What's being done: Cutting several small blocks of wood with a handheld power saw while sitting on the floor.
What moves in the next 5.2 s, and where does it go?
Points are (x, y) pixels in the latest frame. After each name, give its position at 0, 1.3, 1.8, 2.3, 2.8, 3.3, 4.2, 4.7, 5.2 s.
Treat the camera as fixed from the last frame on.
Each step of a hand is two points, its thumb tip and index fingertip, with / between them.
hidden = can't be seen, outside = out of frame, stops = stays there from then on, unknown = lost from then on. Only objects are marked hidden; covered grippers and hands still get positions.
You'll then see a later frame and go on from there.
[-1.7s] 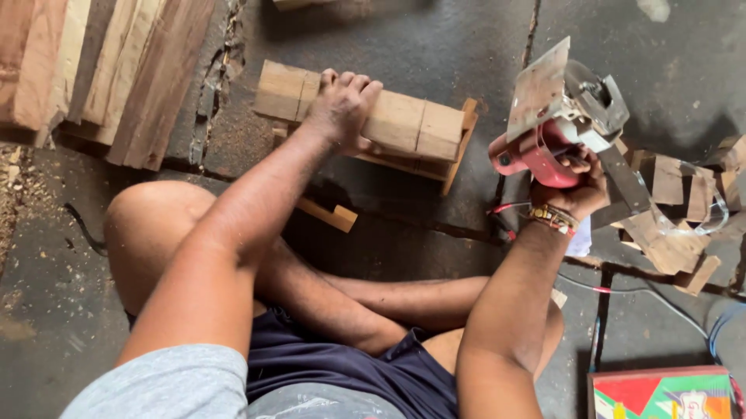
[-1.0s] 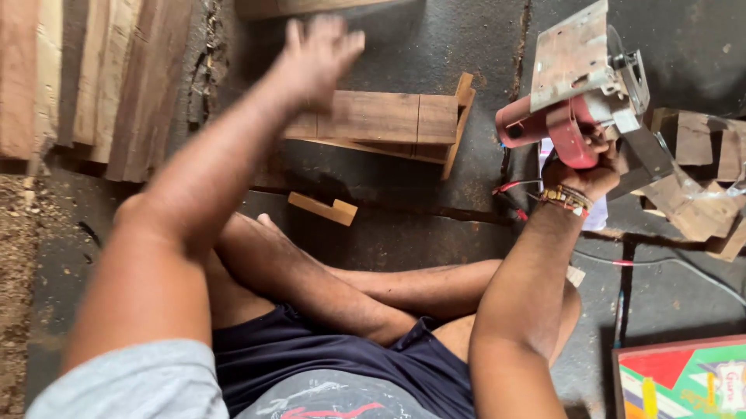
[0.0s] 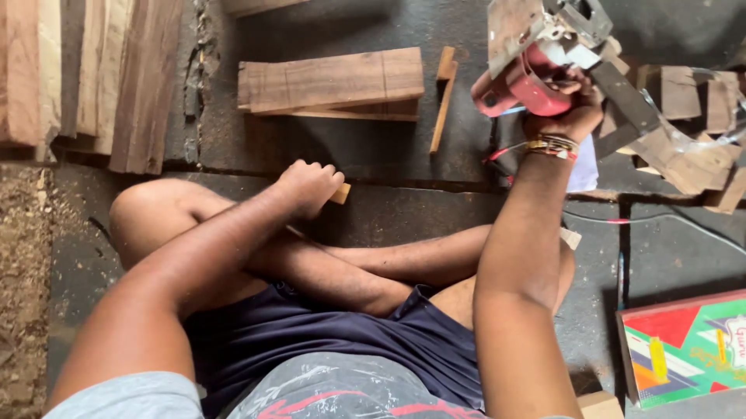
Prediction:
red handheld circular saw: (539, 56) (539, 54) (555, 47) (595, 43) (602, 65) (588, 57) (598, 58) (590, 52) (447, 113)
thin notched wood strip: (331, 190) (643, 182) (730, 269) stops
thin notched wood strip: (443, 99) (738, 166) (668, 188) stops
reddish wood plank: (21, 70) (21, 70) (21, 70) (61, 69) (76, 55) (323, 54) (359, 45) (361, 86) (357, 76)
left hand: (323, 212)/(332, 184) (648, 226)/(636, 201) (425, 165)/(421, 126) (84, 119)/outside (109, 118)/(40, 71) (265, 104)/(270, 71) (318, 104)/(288, 54) (343, 124)/(352, 52) (353, 122)/(333, 38)
right hand: (584, 78)/(580, 73) (583, 73)/(584, 74) (591, 81)/(587, 69) (637, 84)/(633, 67) (629, 112)/(624, 97) (614, 110)/(610, 101) (626, 116)/(618, 105) (631, 110)/(625, 105) (463, 131)/(483, 109)

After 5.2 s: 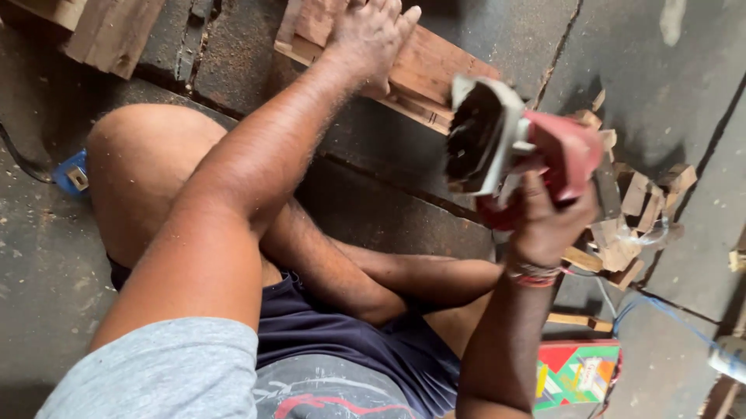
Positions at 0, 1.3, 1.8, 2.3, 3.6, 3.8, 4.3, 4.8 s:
red handheld circular saw: (519, 151) (487, 134) (493, 119) (500, 96) (519, 139) (492, 139) (495, 124) (497, 104)
reddish wood plank: (402, 52) (388, 60) (387, 58) (391, 57) (391, 52) (388, 53) (385, 51) (384, 49)
left hand: (382, 98)/(412, 4) (387, 99)/(407, 20) (388, 101)/(405, 20) (388, 97)/(402, 20) (370, 85)/(391, 21) (369, 85)/(388, 17) (370, 86)/(390, 20) (371, 86)/(394, 15)
right hand: (531, 176)/(550, 164) (492, 162)/(508, 149) (503, 146)/(511, 138) (514, 124)/(531, 109) (528, 165)/(565, 134) (497, 165)/(515, 149) (501, 152)/(517, 144) (508, 132)/(521, 127)

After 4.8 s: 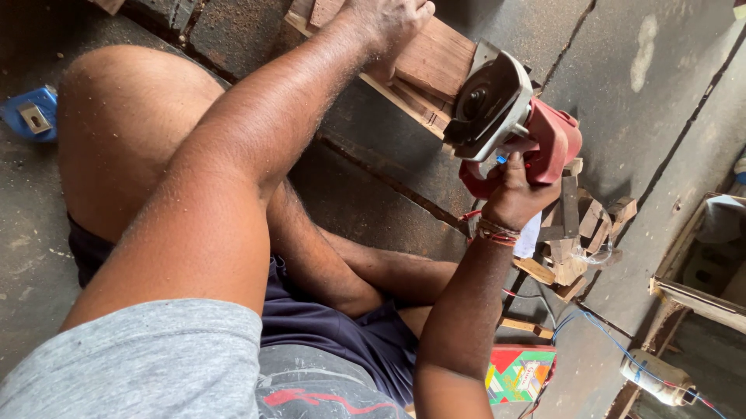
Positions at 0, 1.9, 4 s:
red handheld circular saw: (509, 120) (526, 167) (534, 47)
left hand: (380, 76)/(419, 6) (369, 79)/(402, 1) unknown
right hand: (517, 150)/(527, 146) (532, 198)/(559, 174) (549, 66)/(580, 45)

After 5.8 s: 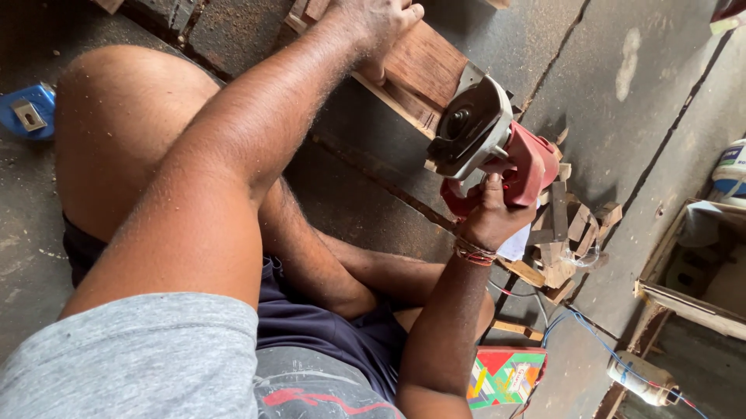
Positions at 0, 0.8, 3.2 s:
red handheld circular saw: (490, 142) (502, 115) (530, 212)
reddish wood plank: (408, 49) (408, 48) outside
left hand: (371, 77)/(415, 4) (371, 76)/(414, 2) (339, 0)/outside
right hand: (495, 172)/(507, 167) (509, 145)/(520, 138) (598, 237)/(572, 216)

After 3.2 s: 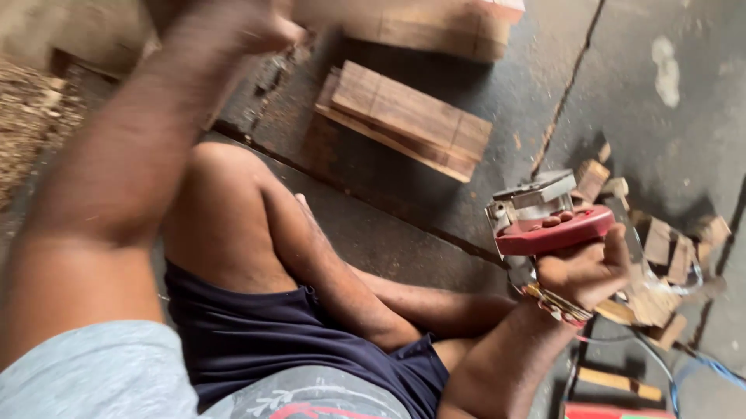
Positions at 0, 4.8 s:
red handheld circular saw: (545, 218) (500, 156)
right hand: (626, 230)/(594, 214) (516, 185)/(526, 181)

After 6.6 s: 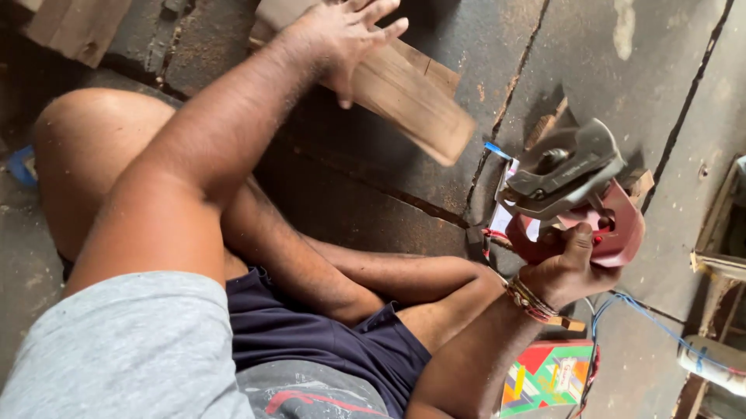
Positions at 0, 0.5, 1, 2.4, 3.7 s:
red handheld circular saw: (574, 192) (486, 160) (473, 134) (498, 83) (519, 165)
grey-brown wood plank: (373, 76) (380, 65) (388, 55) hidden (364, 52)
right hand: (582, 226)/(603, 218) (490, 187)/(517, 163) (476, 167)/(508, 144) (515, 113)/(533, 100) (529, 194)/(570, 171)

